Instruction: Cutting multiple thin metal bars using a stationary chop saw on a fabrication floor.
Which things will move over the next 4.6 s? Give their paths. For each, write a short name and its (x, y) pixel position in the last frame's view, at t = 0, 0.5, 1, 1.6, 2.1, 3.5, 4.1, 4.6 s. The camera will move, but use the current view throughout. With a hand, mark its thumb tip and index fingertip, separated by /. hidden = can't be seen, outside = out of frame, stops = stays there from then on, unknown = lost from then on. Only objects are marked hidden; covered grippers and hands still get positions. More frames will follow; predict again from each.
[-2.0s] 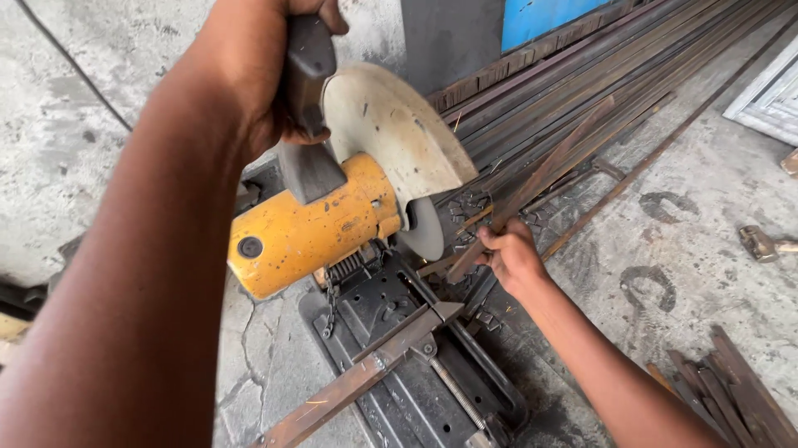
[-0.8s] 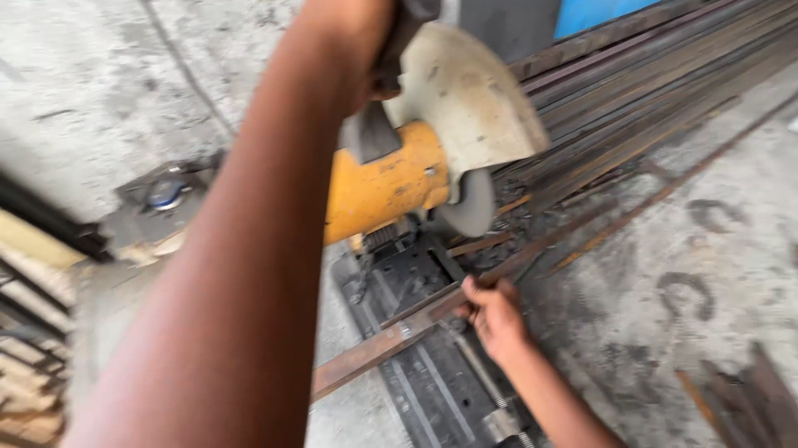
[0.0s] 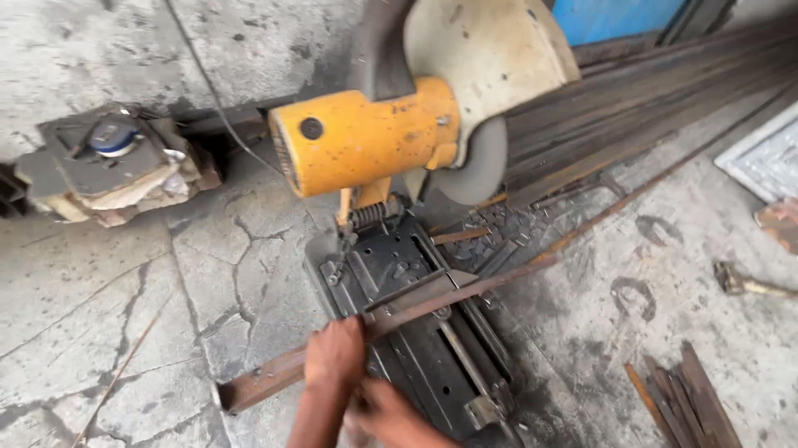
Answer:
yellow chop saw head with handle and blade guard: (418, 124) (418, 124) (425, 119) (464, 241) (460, 255) (458, 264) stops
thin rusty metal bar: (449, 299) (390, 306) (372, 305) (348, 328) (344, 334) stops
left hand: (352, 338)/(350, 336) (318, 352)/(324, 313) (307, 341)/(310, 345) (321, 341)/(324, 346) stops
right hand: (343, 412)/(341, 397) (493, 274)/(493, 274) outside (563, 360)/(537, 302) (560, 385)/(541, 325) (548, 389)/(532, 334) (549, 396)/(531, 336) (550, 399)/(526, 338)

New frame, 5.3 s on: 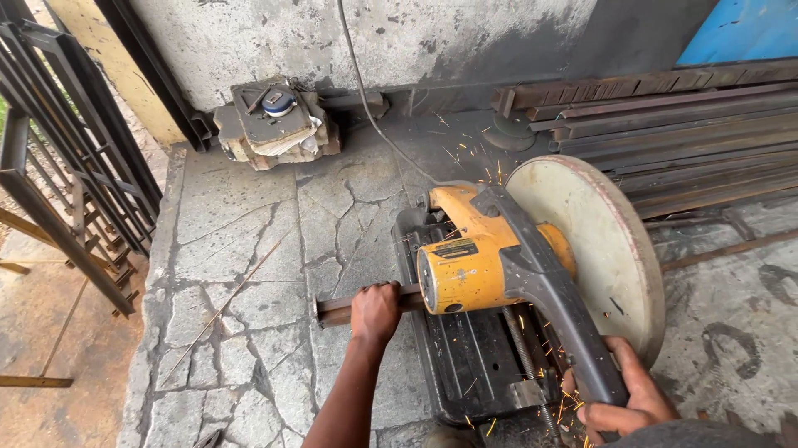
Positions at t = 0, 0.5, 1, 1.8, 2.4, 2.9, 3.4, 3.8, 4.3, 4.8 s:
yellow chop saw head with handle and blade guard: (530, 264) (528, 240) (539, 121) (518, 125) (531, 122) (533, 121) (533, 123) (534, 124) (524, 122) (538, 124)
thin rusty metal bar: (410, 295) (412, 294) (516, 257) (606, 309) (592, 276) (573, 280) (599, 299) (643, 316) (630, 412) (611, 368)
left hand: (392, 297)/(396, 298) (396, 295)/(398, 298) (441, 289)/(450, 273) outside outside outside outside outside outside outside
right hand: (589, 413)/(584, 348) (597, 360)/(606, 300) (591, 338)/(574, 321) (605, 309)/(598, 296) (578, 263)/(587, 247) (570, 276)/(567, 262) (601, 265)/(584, 270) (636, 295)/(630, 308) outside/(641, 422) (600, 383)/(602, 366)

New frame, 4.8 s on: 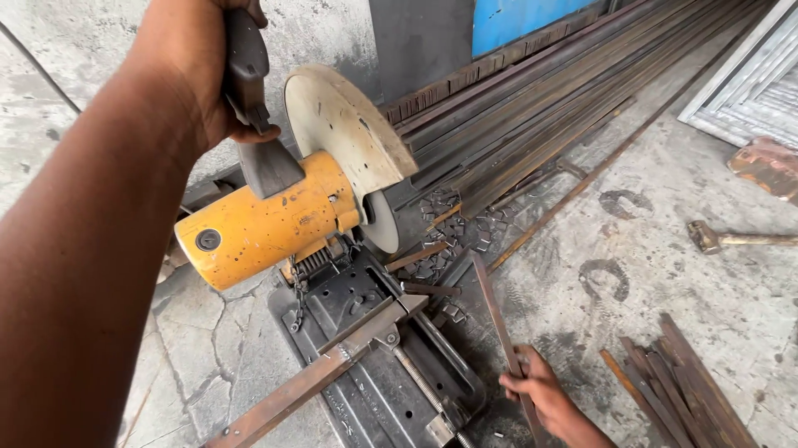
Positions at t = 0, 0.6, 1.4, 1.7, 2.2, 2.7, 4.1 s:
thin rusty metal bar: (511, 355) (504, 333) (451, 314) (452, 322) (460, 315) (454, 341) (476, 343)
left hand: (253, 2)/(248, 17) (258, 32)/(251, 51) (252, 26)/(252, 51) (254, 22)/(252, 34) (241, 15)/(247, 42) (242, 23)/(247, 31) (250, 18)/(258, 42)
right hand: (506, 377)/(506, 355) (491, 330)/(487, 314) (441, 316)/(435, 283) (441, 324)/(438, 291) (448, 321)/(444, 289) (444, 323)/(419, 320) (461, 320)/(441, 313)

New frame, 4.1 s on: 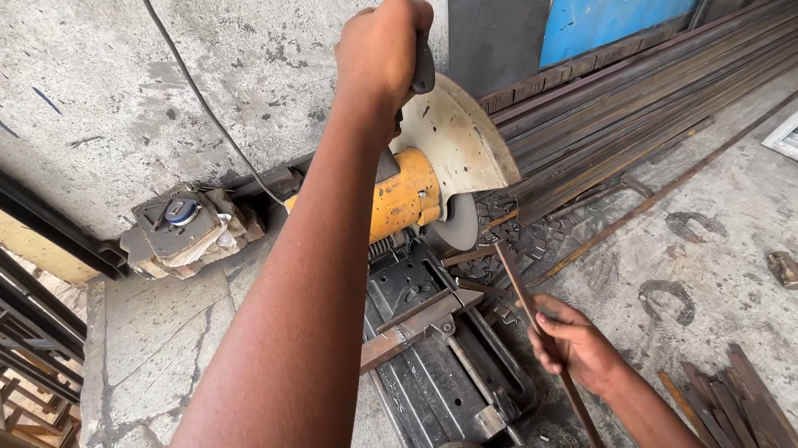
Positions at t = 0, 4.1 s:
yellow chop saw head with handle and blade guard: (405, 187) (388, 187)
thin rusty metal bar: (549, 345) (505, 337)
right hand: (535, 320)/(515, 311) (507, 328)/(512, 344)

